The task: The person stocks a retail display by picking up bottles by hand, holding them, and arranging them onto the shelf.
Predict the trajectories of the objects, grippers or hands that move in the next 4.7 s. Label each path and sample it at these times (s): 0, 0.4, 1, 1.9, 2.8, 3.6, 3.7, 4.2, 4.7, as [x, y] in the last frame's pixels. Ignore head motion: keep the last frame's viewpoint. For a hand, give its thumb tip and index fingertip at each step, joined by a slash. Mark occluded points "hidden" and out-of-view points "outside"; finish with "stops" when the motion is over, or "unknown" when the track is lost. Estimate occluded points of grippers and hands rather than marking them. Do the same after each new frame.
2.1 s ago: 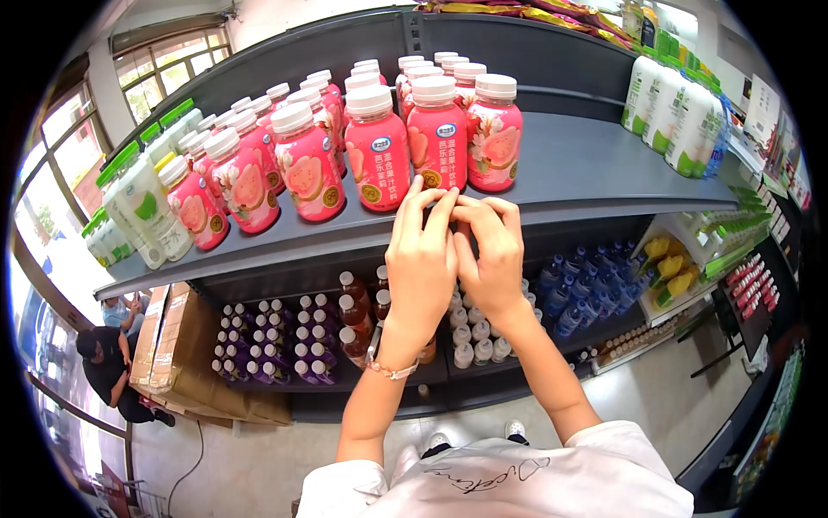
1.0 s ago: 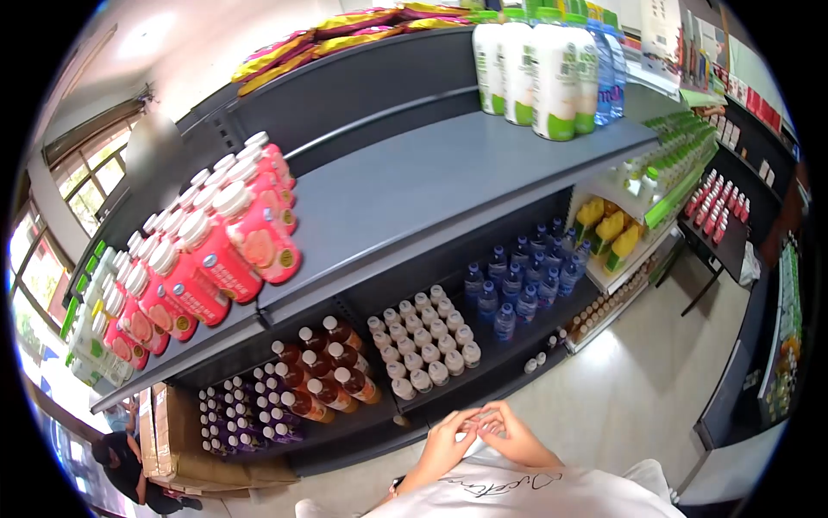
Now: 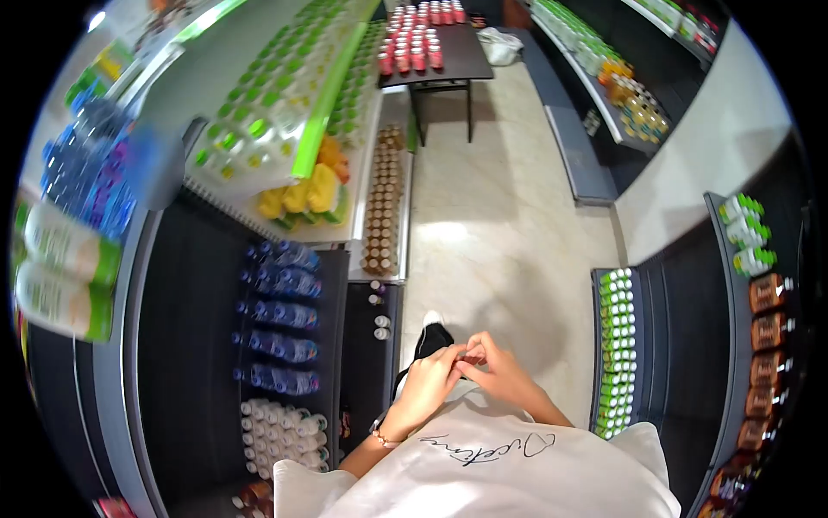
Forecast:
pink juice bottle with white cap: [433, 45] [433, 45] [433, 45] [433, 45] [433, 45] [446, 43] [453, 46] [494, 63] [549, 88]
left hand: [460, 365]/[463, 347] [474, 244]/[479, 225] [472, 154]/[474, 144] [486, 64]/[487, 57] [468, 37]/[466, 33] [449, 35]/[441, 36] [456, 36]/[449, 36] [494, 53]/[488, 57] [553, 75]/[543, 87]
right hand: [462, 365]/[473, 351] [471, 234]/[485, 231] [471, 138]/[479, 144] [488, 58]/[488, 56] [468, 32]/[468, 33] [460, 42]/[454, 42] [460, 43]/[451, 40] [501, 58]/[488, 59] [553, 70]/[554, 83]

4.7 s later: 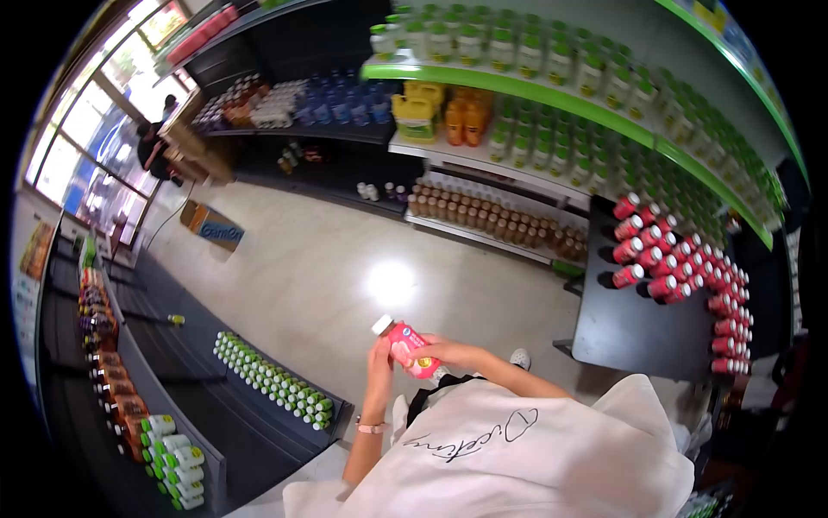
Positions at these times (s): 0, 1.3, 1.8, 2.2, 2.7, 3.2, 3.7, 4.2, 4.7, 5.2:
pink juice bottle with white cap: [409, 348] [221, 199] [186, 157] [191, 141] [194, 96] [195, 39] [224, 17] [235, 9] stops
left hand: [387, 338]/[399, 326] [204, 186]/[214, 184] [175, 148]/[184, 145] [185, 134]/[190, 131] [190, 91]/[194, 89] [181, 50]/[188, 40] [221, 15]/[224, 17] [238, 6]/[241, 9] [197, 32]/[202, 22] [212, 133]/[219, 133]
right hand: [407, 354]/[399, 351] [225, 184]/[228, 194] [190, 147]/[191, 155] [183, 148]/[193, 139] [185, 105]/[194, 92] [190, 49]/[197, 34] [225, 22]/[230, 14] [234, 17]/[240, 10] [208, 21]/[211, 15] [205, 123]/[211, 124]

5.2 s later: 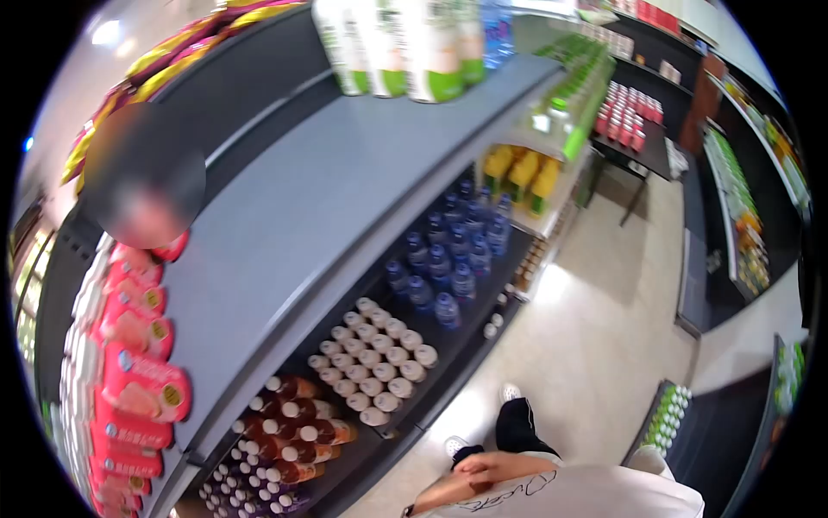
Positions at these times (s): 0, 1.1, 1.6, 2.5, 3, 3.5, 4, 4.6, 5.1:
left hand: [491, 465]/[485, 451] [650, 380]/[647, 369] [675, 326]/[673, 323] [683, 243]/[683, 244] [684, 224]/[687, 230] [694, 184]/[696, 187] [682, 161]/[684, 162] [644, 140]/[637, 135] [657, 147]/[649, 141]
right hand: [470, 480]/[458, 472] [652, 346]/[640, 352] [658, 263]/[643, 269] [660, 203]/[657, 201] [673, 167]/[666, 174] [681, 151]/[677, 148] [675, 142]/[670, 138] [655, 142]/[654, 141] [660, 149]/[651, 142]

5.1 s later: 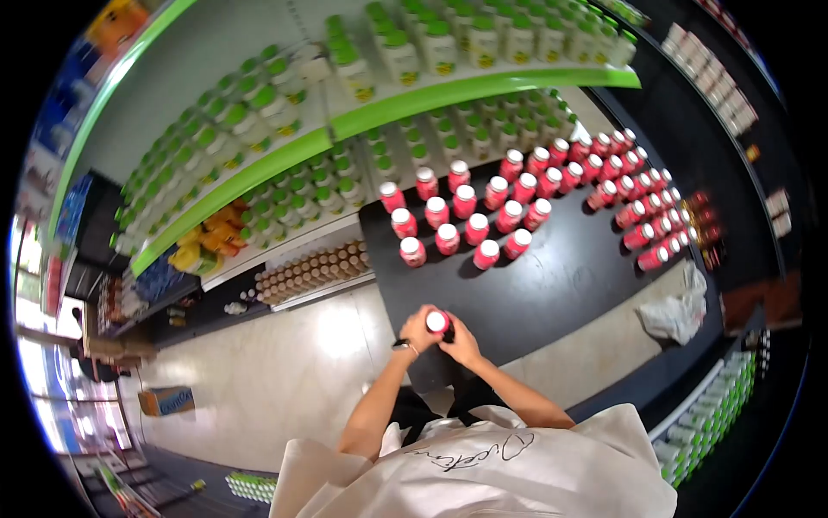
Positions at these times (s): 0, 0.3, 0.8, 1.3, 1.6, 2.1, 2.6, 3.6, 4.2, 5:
pink juice bottle with white cap: [439, 322] [409, 405] [265, 487] [215, 476] [183, 453] [154, 441] [133, 434] [78, 350] [54, 312] [56, 260]
left hand: [439, 333]/[434, 308] [415, 416]/[405, 394] [265, 500]/[246, 488] outside outside/[193, 504] [155, 454]/[158, 453] [123, 438]/[123, 433] [79, 366]/[72, 360] [48, 323]/[46, 312] [50, 266]/[50, 259]
right hand: [440, 342]/[447, 311] [419, 416]/[410, 390] [274, 500]/[246, 483] [216, 495]/[197, 473] [185, 473]/[170, 450] [153, 456]/[144, 435] [132, 445]/[128, 429] [74, 361]/[72, 347] [51, 324]/[51, 314] [55, 276]/[57, 255]

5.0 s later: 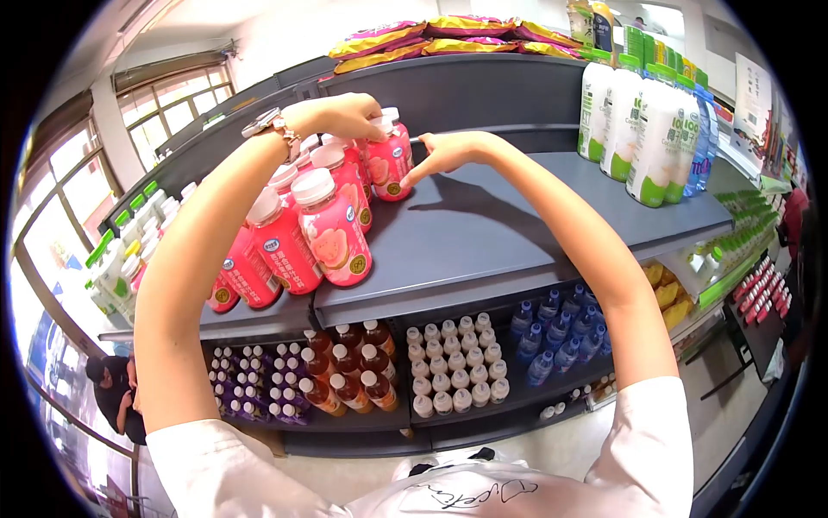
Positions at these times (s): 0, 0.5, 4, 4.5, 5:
right hand: [404, 188]/[421, 152] [388, 192]/[375, 169] unknown

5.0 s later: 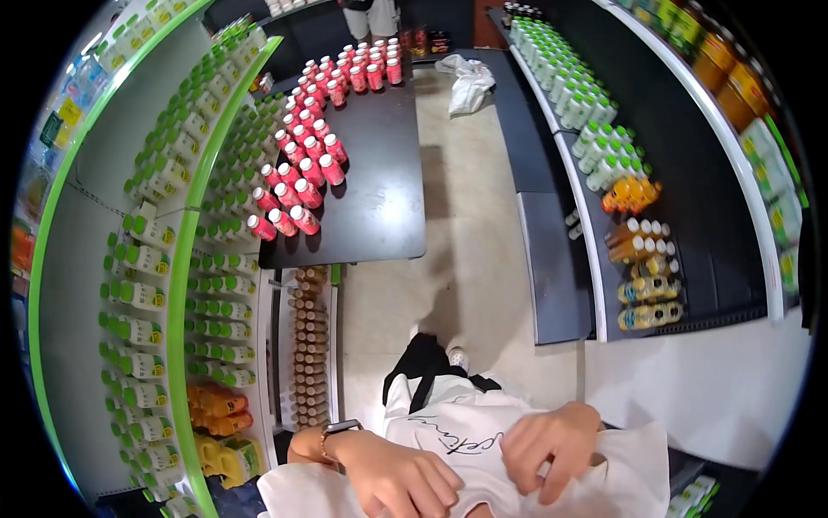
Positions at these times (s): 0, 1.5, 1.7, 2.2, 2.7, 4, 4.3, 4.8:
pink juice bottle with white cap: [331, 170] [332, 166] [355, 174] [375, 237] [489, 374] outside outside outside
left hand: outside [345, 178]/[327, 180] [371, 188]/[349, 189] [400, 228]/[378, 257] [494, 336]/[493, 392] outside outside outside
right hand: [566, 493]/[559, 500] [338, 171]/[326, 162] [362, 175]/[351, 175] [385, 232]/[375, 251] [515, 365]/[481, 394] outside outside outside

